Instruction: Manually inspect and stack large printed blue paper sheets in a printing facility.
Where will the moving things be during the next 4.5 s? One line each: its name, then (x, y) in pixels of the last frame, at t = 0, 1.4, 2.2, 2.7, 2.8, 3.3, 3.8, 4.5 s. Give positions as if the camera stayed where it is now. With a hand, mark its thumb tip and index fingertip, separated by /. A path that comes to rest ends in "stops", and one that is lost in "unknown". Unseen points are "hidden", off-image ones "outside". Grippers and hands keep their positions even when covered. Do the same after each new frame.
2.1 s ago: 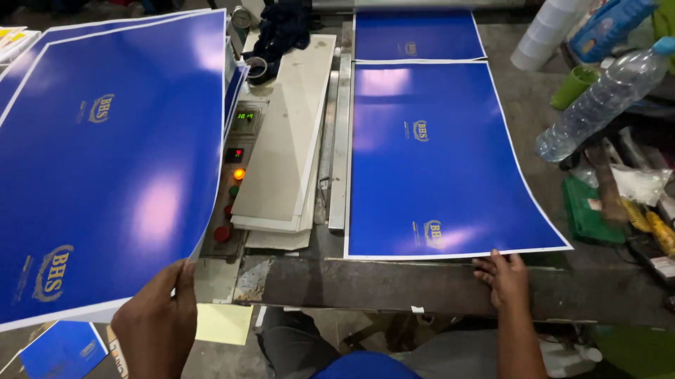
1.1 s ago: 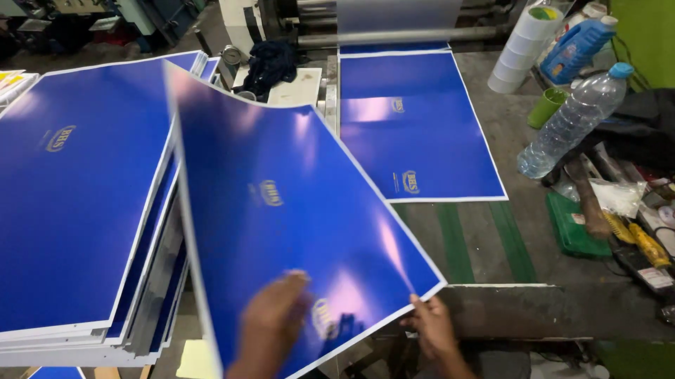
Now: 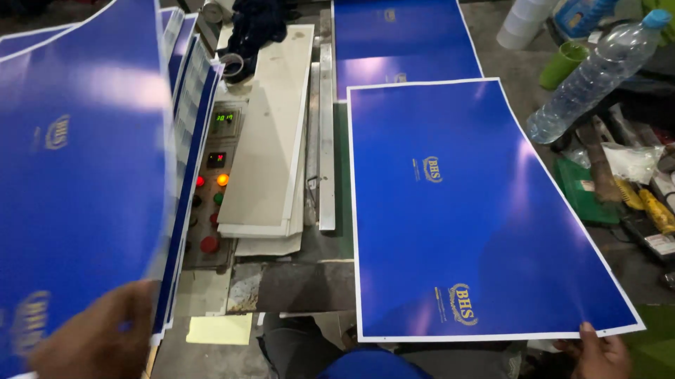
blue printed sheet: (464, 205) (389, 70) stops
blue printed sheet: (74, 179) (161, 255) (400, 211) (453, 216) (457, 216) (451, 212) (426, 182) (339, 50)
blue printed sheet: hidden outside outside outside outside outside (24, 260) (181, 227)
left hand: (159, 347)/(148, 341) (358, 282)/(354, 268) (97, 323)/(61, 317) (65, 325)/(57, 330) unknown
right hand: (584, 324)/(588, 312) (370, 310)/(366, 281) (502, 283)/(500, 278) (561, 308)/(563, 294) (562, 313)/(565, 298) (549, 326)/(548, 317) (511, 272)/(514, 264) (381, 302)/(381, 281)

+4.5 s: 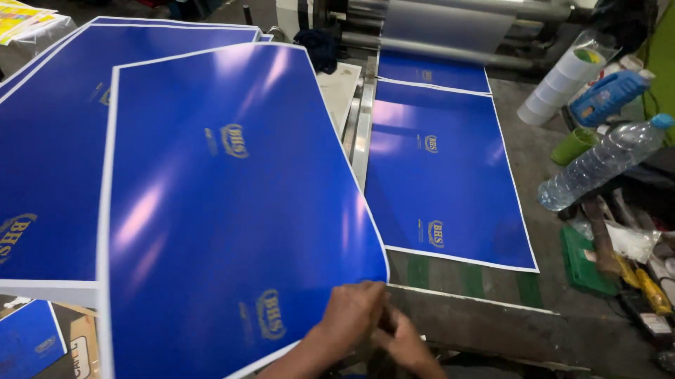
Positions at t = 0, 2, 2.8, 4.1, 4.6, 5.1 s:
blue printed sheet: (237, 200) hidden (443, 184) (425, 81) stops
blue printed sheet: (58, 158) (157, 161) (150, 160) (419, 201) (431, 225) (441, 246)
blue printed sheet: hidden hidden hidden (124, 155) (78, 163) (91, 168)
left hand: (383, 297)/(376, 295) (228, 256)/(217, 265) (225, 260)/(218, 251) (193, 288)/(160, 258) (152, 268)/(152, 249) (161, 257)/(155, 247)

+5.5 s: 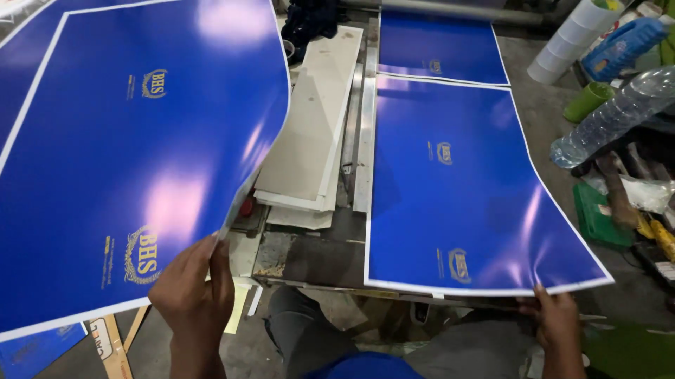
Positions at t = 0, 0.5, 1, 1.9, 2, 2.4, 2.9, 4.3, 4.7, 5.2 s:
blue printed sheet: (464, 184) outside outside outside outside outside outside outside hidden hidden
blue printed sheet: (142, 153) (285, 200) (542, 174) (450, 172) (464, 180) (508, 195) (500, 197) outside stops
blue printed sheet: (19, 63) (19, 63) (19, 63) (19, 63) (19, 63) (19, 63) (142, 67) (358, 124) (403, 168) (467, 177)
left hand: (222, 241)/(215, 235) (351, 296)/(352, 271) (416, 299)/(420, 276) (174, 224)/(110, 218) (170, 228)/(118, 227) (148, 214)/(101, 217) (106, 173)/(76, 187) (426, 238)/(421, 231) (365, 240)/(355, 213) (152, 224)/(104, 233)
right hand: (538, 286)/(540, 279) (473, 278)/(468, 263) (423, 272)/(417, 267) (503, 269)/(501, 260) (522, 274)/(523, 263) (573, 310)/(577, 295) (557, 315)/(557, 303) (389, 284)/(383, 272) (446, 267)/(439, 263) (538, 284)/(538, 276)

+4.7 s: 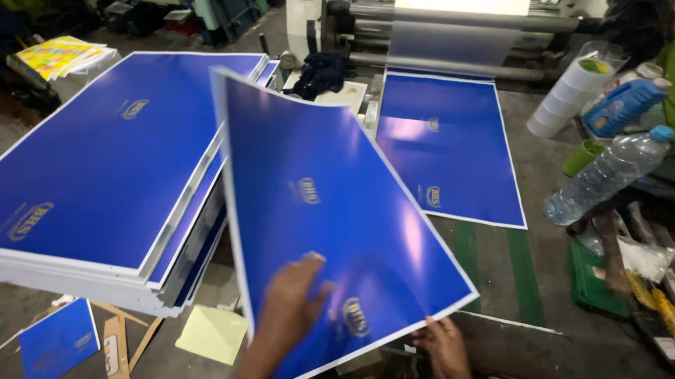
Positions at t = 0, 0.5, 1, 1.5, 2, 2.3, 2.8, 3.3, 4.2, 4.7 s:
blue printed sheet: (327, 232) (440, 232) (473, 250) (461, 240) (450, 205) (446, 107) stops
blue printed sheet: (121, 153) (121, 153) (175, 138) (219, 156) (207, 178) (230, 193) (304, 223) (423, 239) (464, 256) (449, 233)
blue printed sheet: hidden hidden hidden (105, 135) (105, 135) (105, 135) (105, 135) (105, 135) (159, 144) (200, 171)
left hand: (326, 287)/(318, 261) (145, 259)/(106, 264) (114, 228)/(93, 244) (217, 257)/(211, 266) (277, 261)/(272, 258) (332, 288)/(330, 282) (382, 320)/(374, 294) (158, 252)/(123, 249) (148, 244)/(139, 252) (247, 257)/(242, 258)
right hand: (428, 319)/(422, 315) (530, 347)/(531, 337) outside (541, 374)/(544, 363) (498, 314)/(503, 309) (443, 327)/(443, 313) (392, 325)/(385, 326) (523, 345)/(522, 339) outside (523, 354)/(521, 352)

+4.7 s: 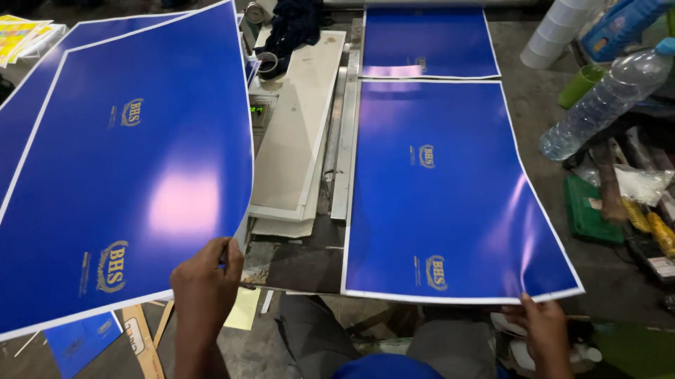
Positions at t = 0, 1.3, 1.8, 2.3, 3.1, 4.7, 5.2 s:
blue printed sheet: (445, 187) (430, 43) (430, 43) (430, 43) (430, 43) hidden hidden
blue printed sheet: (137, 168) (319, 199) (418, 183) (460, 201) (449, 189) (395, 52) (395, 52)
blue printed sheet: (21, 121) (21, 121) (21, 121) (69, 121) (157, 146) (332, 216) (404, 212)
left hand: (235, 242)/(231, 244) (301, 255)/(291, 232) (138, 252)/(105, 255) (72, 250)/(69, 268) (250, 245)/(245, 247) (206, 239)/(206, 236) (125, 257)/(102, 270)
right hand: (526, 295)/(524, 293) (429, 268)/(426, 264) (519, 269)/(520, 258) (579, 316)/(582, 302) (527, 306)/(530, 294) (453, 267)/(455, 256) unknown

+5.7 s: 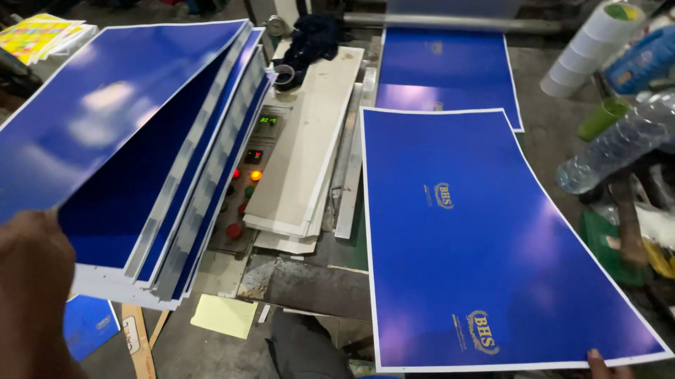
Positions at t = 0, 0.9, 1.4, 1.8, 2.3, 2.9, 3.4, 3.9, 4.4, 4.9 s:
blue printed sheet: (475, 237) (461, 187) (450, 81) stops
blue printed sheet: (105, 116) (167, 189) (187, 207) (252, 230) (368, 221) (476, 226) (479, 228) (453, 199) (449, 165) (449, 165)
blue printed sheet: hidden (37, 146) (37, 146) (37, 146) (37, 146) (79, 140) (205, 177) (167, 209) (191, 224) (305, 227)
left hand: (99, 242)/(90, 254) (269, 259)/(262, 262) (317, 277)/(312, 268) (392, 293)/(388, 280) (184, 232)/(182, 225) (104, 244)/(96, 254) (258, 259)/(251, 265) (285, 267)/(279, 262) (347, 288)/(341, 277) (385, 303)/(376, 281)
right hand: (629, 363)/(631, 347) (520, 281)/(522, 276) (457, 288)/(454, 274) (375, 312)/(372, 301) (476, 300)/(478, 289) (591, 329)/(595, 315) (572, 353)/(576, 337) (522, 295)/(525, 291) (459, 306)/(457, 292) (402, 302)/(396, 302)

